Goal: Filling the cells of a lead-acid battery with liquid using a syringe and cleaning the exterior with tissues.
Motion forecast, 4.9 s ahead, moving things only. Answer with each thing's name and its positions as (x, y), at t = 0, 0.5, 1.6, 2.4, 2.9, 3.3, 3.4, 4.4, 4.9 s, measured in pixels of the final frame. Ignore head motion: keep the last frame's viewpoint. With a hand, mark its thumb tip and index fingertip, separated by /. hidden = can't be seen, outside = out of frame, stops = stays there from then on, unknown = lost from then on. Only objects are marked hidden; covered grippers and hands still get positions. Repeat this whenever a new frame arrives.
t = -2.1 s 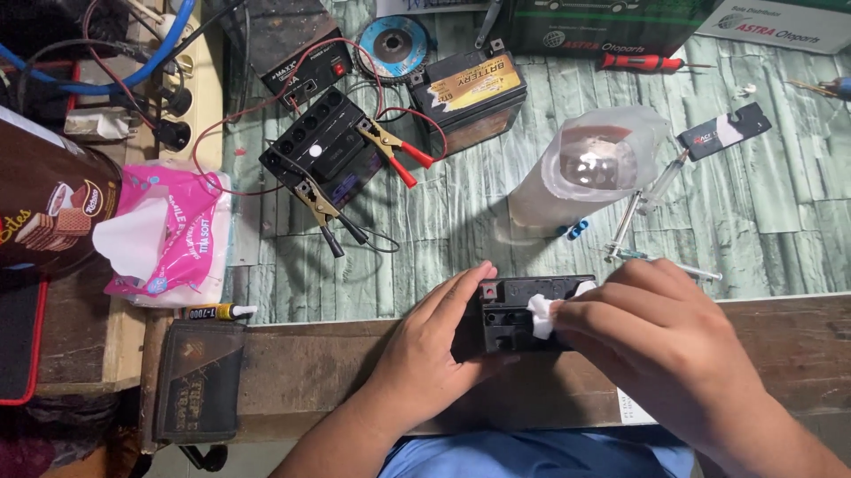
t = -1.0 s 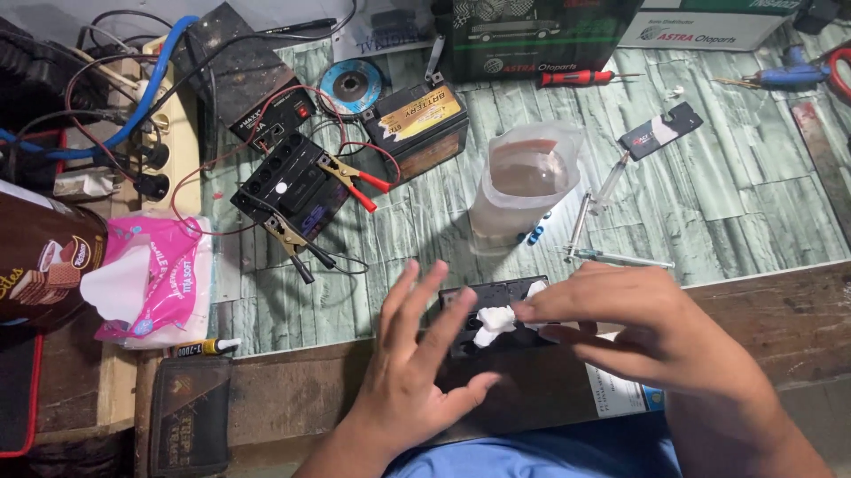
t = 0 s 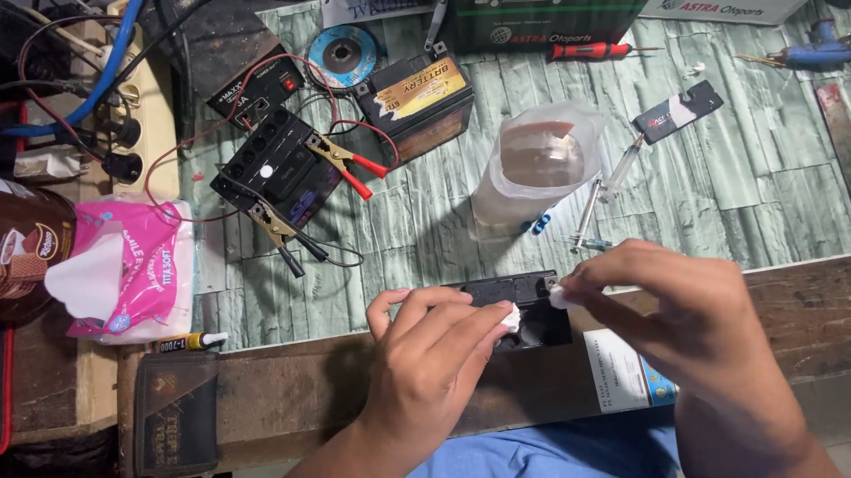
small crumpled white tissue wad: (511, 319) (441, 298) (479, 310) (467, 297) (478, 304) (484, 305) (481, 305) (455, 301) (450, 314)
small crumpled white tissue wad: (560, 296) (596, 296) (626, 265) (614, 265) (613, 266) (607, 264) (605, 264) (540, 285) (482, 318)
left hand: (499, 321)/(507, 309) (424, 306)/(425, 294) (468, 315)/(462, 307) (453, 297)/(466, 302) (472, 328)/(484, 318) (497, 323)/(505, 307) (485, 325)/(503, 300) (441, 314)/(437, 301) (442, 326)/(450, 312)
right hand: (576, 296)/(576, 294) (618, 292)/(620, 272) (643, 275)/(651, 262) (631, 273)/(639, 261) (630, 274)/(641, 257) (624, 272)/(634, 255) (621, 272)/(632, 255) (564, 288)/(559, 283) (504, 336)/(486, 315)

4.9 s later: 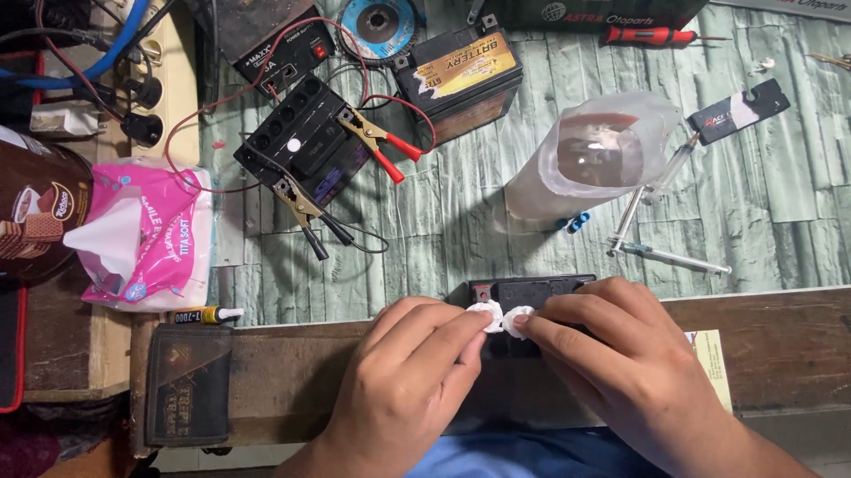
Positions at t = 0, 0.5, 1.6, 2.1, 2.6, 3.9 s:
left hand: (477, 328)/(488, 315) (489, 339)/(505, 323) (485, 338)/(483, 288) unknown
right hand: (540, 343)/(522, 319) (549, 345)/(536, 331) (522, 364)/(523, 337) (510, 352)/(477, 325) (525, 348)/(512, 333) (552, 366)/(555, 352)

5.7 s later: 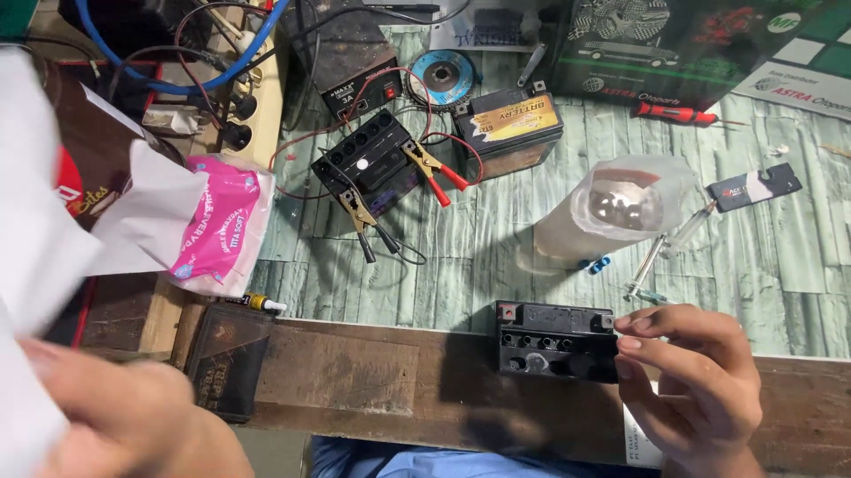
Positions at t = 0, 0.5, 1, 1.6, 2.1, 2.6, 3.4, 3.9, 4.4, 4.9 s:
white tissue sheet: hidden (562, 434) (514, 335) (543, 345) (541, 329) (544, 332) (548, 290) (535, 322) (528, 331) (529, 323)
torn piece of white tissue: hidden hidden hidden hidden hidden hidden (662, 327) (585, 348) (584, 349) (553, 333)
right hand: (622, 358)/(627, 346) (622, 443)/(618, 394) (622, 396)/(610, 368) (602, 404)/(573, 363) (579, 373)/(566, 348) (600, 390)/(582, 354) (669, 358)/(674, 305) (603, 373)/(598, 346) (606, 370)/(586, 344) (566, 346)/(559, 339)

